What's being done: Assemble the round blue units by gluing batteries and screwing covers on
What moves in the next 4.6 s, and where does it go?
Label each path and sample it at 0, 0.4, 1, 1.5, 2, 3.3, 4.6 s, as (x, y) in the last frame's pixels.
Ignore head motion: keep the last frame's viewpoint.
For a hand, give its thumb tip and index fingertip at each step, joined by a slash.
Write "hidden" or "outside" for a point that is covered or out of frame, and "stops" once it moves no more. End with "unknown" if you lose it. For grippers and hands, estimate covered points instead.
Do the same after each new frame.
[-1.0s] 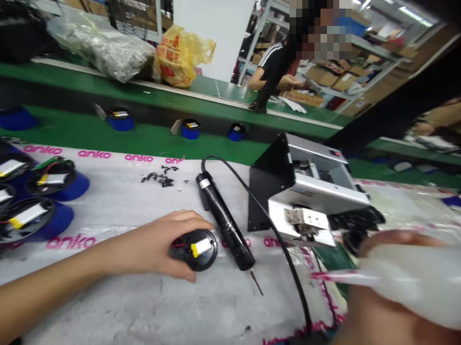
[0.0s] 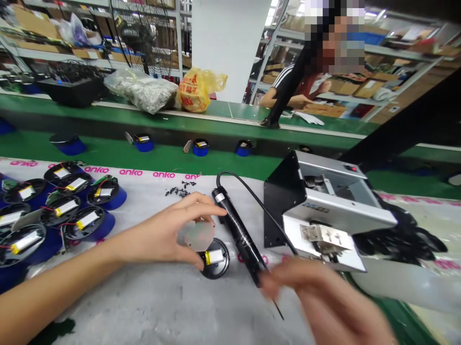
round blue unit with battery: (214, 260) (222, 258) (213, 248) stops
silver round circuit board: (196, 235) (207, 247) (222, 240) (221, 239) (211, 246) (212, 244) (213, 238)
small black plastic piece: hidden hidden hidden (203, 211) (201, 225) hidden hidden
left hand: (207, 267)/(230, 220) (218, 273)/(231, 221) (207, 196)/(211, 201) (208, 209)/(204, 210) (201, 235)/(200, 223) (201, 247)/(206, 239) (205, 232)/(216, 229)
right hand: (257, 270)/(252, 249) (204, 260)/(204, 231) (224, 255)/(223, 220) (222, 254)/(222, 220) (215, 261)/(214, 231) (215, 254)/(208, 240) (221, 248)/(213, 236)

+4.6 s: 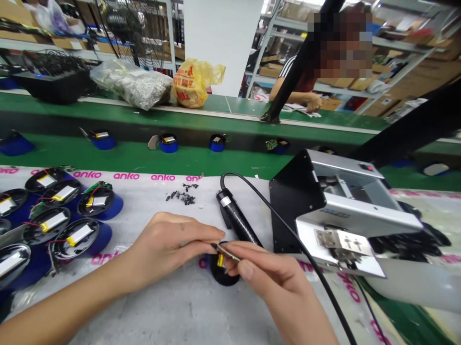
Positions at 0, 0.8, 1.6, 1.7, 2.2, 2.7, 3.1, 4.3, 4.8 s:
round blue unit with battery: (225, 267) (222, 252) (222, 253) (222, 253) (218, 252) (221, 251) (223, 253) hidden hidden
silver round circuit board: (226, 253) (241, 264) (231, 268) (229, 262) (222, 253) (223, 252) (224, 252) hidden hidden
left hand: (215, 246)/(229, 243) (227, 278)/(233, 246) (228, 250)/(225, 241) (225, 254)/(223, 221) (219, 247)/(227, 237) (224, 238)/(229, 238) (224, 241)/(229, 238) unknown
right hand: (235, 266)/(225, 250) (246, 278)/(236, 245) (236, 280)/(232, 246) (236, 276)/(227, 249) (233, 271)/(221, 247) (233, 262)/(222, 242) (232, 259)/(220, 244) outside outside

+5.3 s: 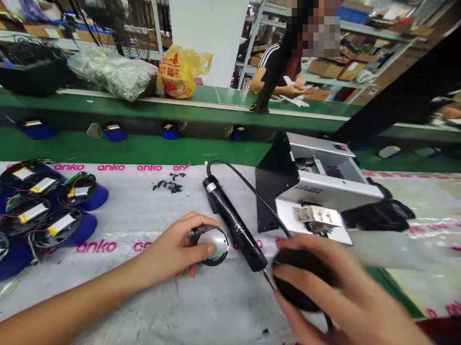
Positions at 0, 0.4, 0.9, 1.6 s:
round blue unit with battery: (210, 245) (208, 245) (208, 245) (200, 244)
round black cover: (331, 231) (238, 247) (237, 248) (208, 244)
left hand: (218, 246)/(220, 231) (217, 245)/(221, 232) (217, 245)/(221, 233) (196, 250)/(218, 229)

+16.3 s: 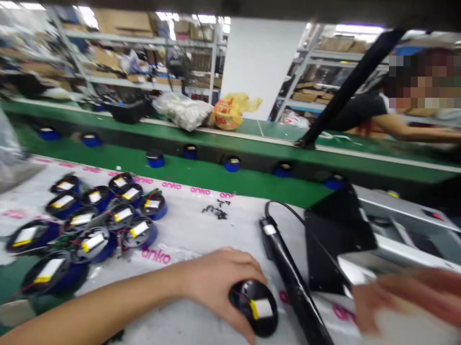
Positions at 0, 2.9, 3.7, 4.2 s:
silver round circuit board: hidden (255, 279) (257, 293) (263, 279)
left hand: outside/(269, 294) (252, 282)/(262, 278) (216, 215)/(218, 218) (216, 219)/(221, 222)

